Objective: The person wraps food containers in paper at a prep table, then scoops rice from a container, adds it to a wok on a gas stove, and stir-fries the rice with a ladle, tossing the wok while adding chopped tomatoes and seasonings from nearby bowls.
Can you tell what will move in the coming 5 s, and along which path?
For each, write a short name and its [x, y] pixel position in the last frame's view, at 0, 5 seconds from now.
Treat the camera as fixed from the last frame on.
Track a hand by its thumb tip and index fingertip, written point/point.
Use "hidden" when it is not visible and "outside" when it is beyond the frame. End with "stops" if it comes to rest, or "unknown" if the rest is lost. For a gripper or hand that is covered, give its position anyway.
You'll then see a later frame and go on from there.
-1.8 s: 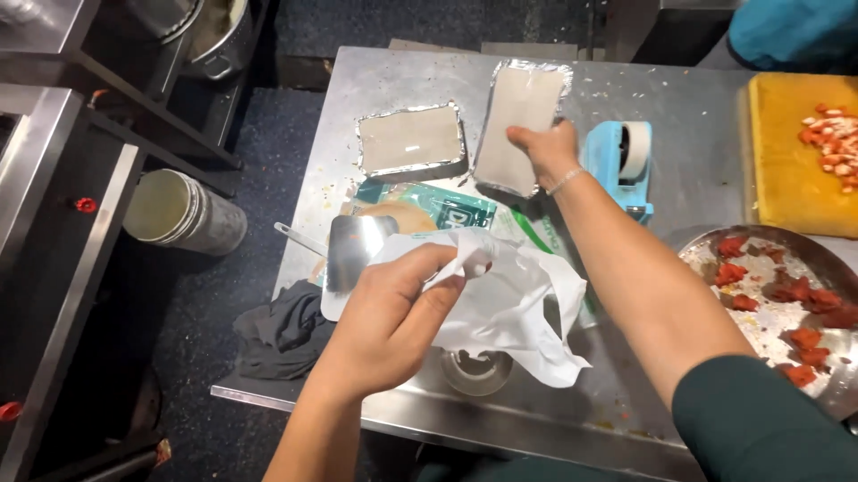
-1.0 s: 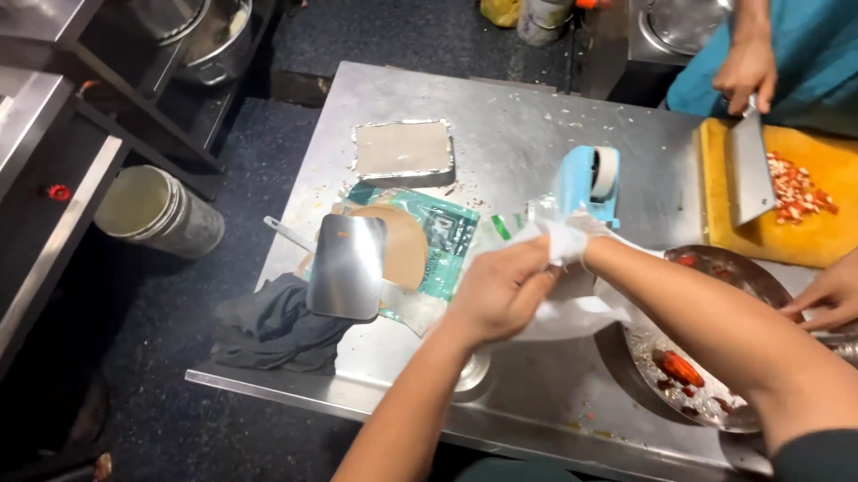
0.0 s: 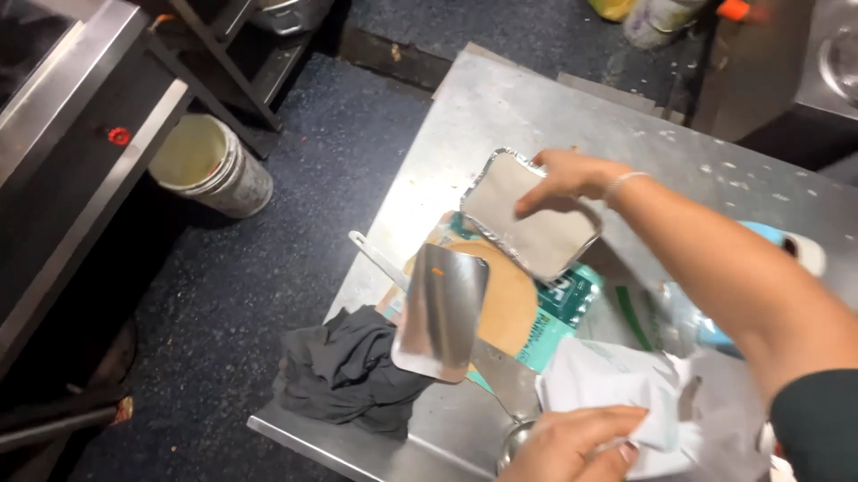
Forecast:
white carry bag: [650, 402] outside
left hand: [626, 457]/[637, 427] outside
right hand: [525, 214]/[534, 186] outside

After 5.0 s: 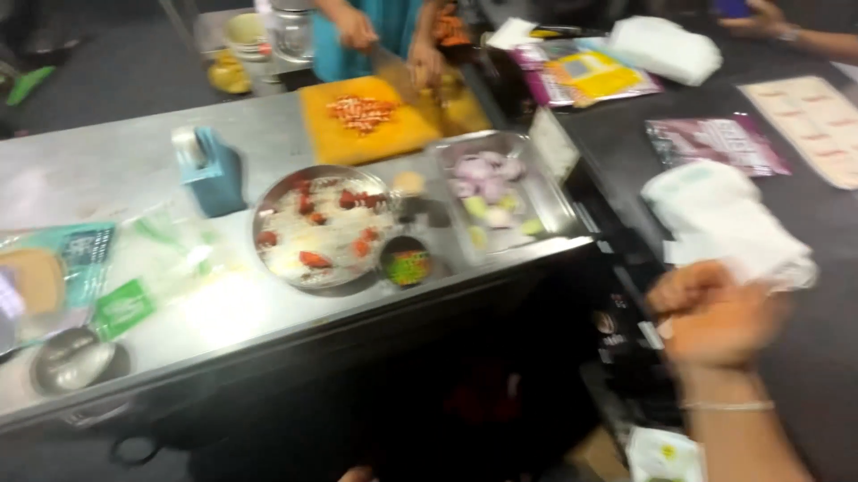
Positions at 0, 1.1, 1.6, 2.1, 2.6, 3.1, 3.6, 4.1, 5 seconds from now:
right hand: [695, 259]/[659, 288] outside outside [33, 258]/[42, 271] outside outside outside outside outside

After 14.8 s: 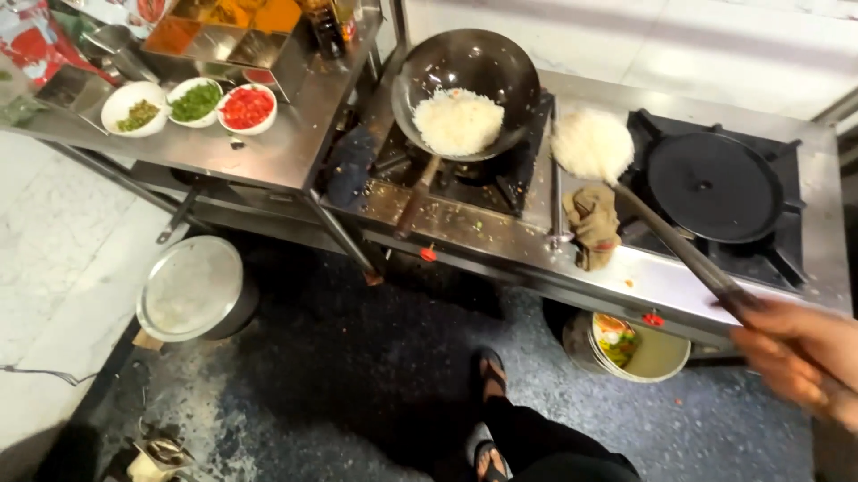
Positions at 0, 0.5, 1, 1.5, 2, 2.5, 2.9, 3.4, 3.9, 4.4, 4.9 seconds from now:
black wok with long handle: [466, 94] [454, 58] [428, 60] [411, 53] [452, 78] [427, 99] [408, 89] [437, 77] [427, 88] [429, 26] [418, 89]
long metal ladle: [657, 225] [496, 138] [503, 172] [488, 171] [548, 221] [589, 235] [574, 202] [574, 191] [559, 196] [550, 123] [466, 174]
left hand: [414, 463]/[421, 464] [409, 223]/[418, 231] [431, 235]/[436, 230] [415, 216]/[416, 212] [452, 207]/[445, 214] [423, 235]/[411, 247] [405, 241]/[400, 242] [431, 198]/[418, 207] [434, 209]/[420, 219] [424, 250]/[422, 241] [411, 225]/[410, 228]
right hand: [756, 318]/[716, 316] [491, 220]/[499, 222] [486, 234]/[494, 248] [472, 253]/[489, 257] [502, 311]/[507, 321] [540, 362]/[547, 358] [516, 327]/[520, 327] [516, 322]/[524, 319] [517, 315]/[526, 312] [529, 227]/[554, 225] [457, 224]/[457, 238]

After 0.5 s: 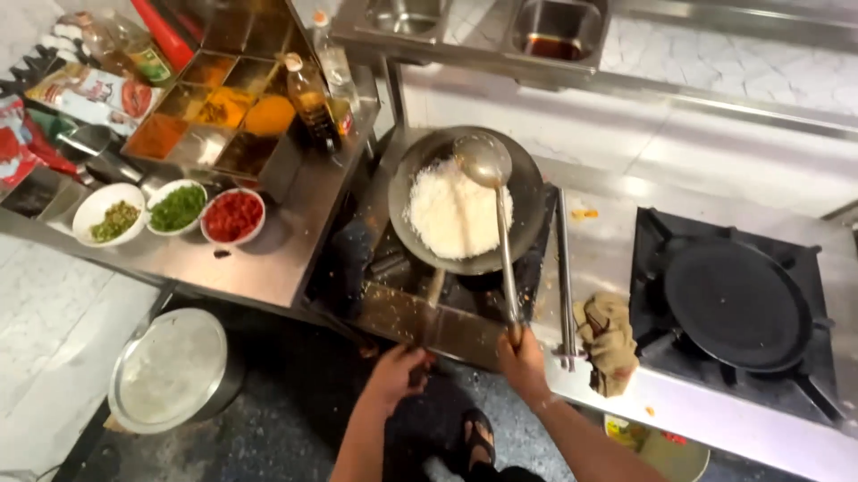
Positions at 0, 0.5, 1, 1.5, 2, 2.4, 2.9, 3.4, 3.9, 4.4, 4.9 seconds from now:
black wok with long handle: [465, 199] [435, 192] [416, 191] [463, 218] [439, 273] [417, 269] [447, 227] [437, 253] [445, 226] [425, 242] [423, 202]
long metal ladle: [504, 241] [514, 283] [496, 277] [567, 352] [613, 371] [598, 344] [598, 332] [582, 338] [572, 262] [476, 303] [451, 259]
left hand: [411, 343]/[421, 349] [435, 358]/[441, 348] [418, 341]/[419, 333] [459, 325]/[451, 334] [428, 372]/[414, 388] [407, 383]/[403, 388] [436, 322]/[421, 334] [441, 343]/[425, 356] [431, 413]/[428, 398] [414, 352]/[412, 355] [420, 326]/[419, 328]
right hand: [501, 332]/[509, 333] [497, 358]/[505, 370] [481, 373]/[500, 377] [518, 462]/[524, 471] outside outside outside/[545, 481] outside/[548, 475] [550, 379]/[578, 375] [466, 364]/[466, 375] [468, 323]/[485, 325]

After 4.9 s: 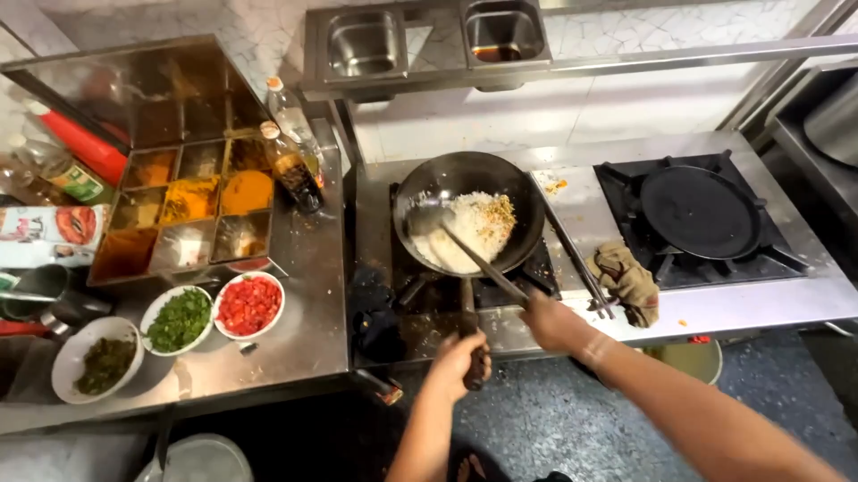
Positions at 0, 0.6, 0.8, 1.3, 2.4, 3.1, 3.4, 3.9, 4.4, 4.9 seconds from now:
black wok with long handle: [468, 214] [474, 208] [469, 215] [468, 215] [466, 205] [475, 246] [468, 250] [469, 267] [471, 258] [472, 236]
long metal ladle: [480, 264] [544, 246] [518, 223] [524, 289] [520, 271] [551, 281] [542, 291] [526, 295] [539, 279] [534, 268]
left hand: [482, 334]/[480, 337] [419, 328]/[414, 331] [420, 341]/[409, 335] [499, 351]/[495, 345] [475, 331]/[471, 335] [490, 361]/[488, 382] [481, 371]/[481, 386] [479, 378]/[478, 397] [479, 389]/[479, 410] [482, 370]/[479, 384]
right hand: [523, 313]/[536, 309] [604, 274]/[606, 265] [568, 266]/[576, 254] [585, 337]/[598, 320] [527, 345]/[535, 356] [596, 317]/[611, 319] [591, 310]/[596, 291] [579, 285]/[594, 284] [584, 283]/[594, 283] [592, 319]/[598, 312]

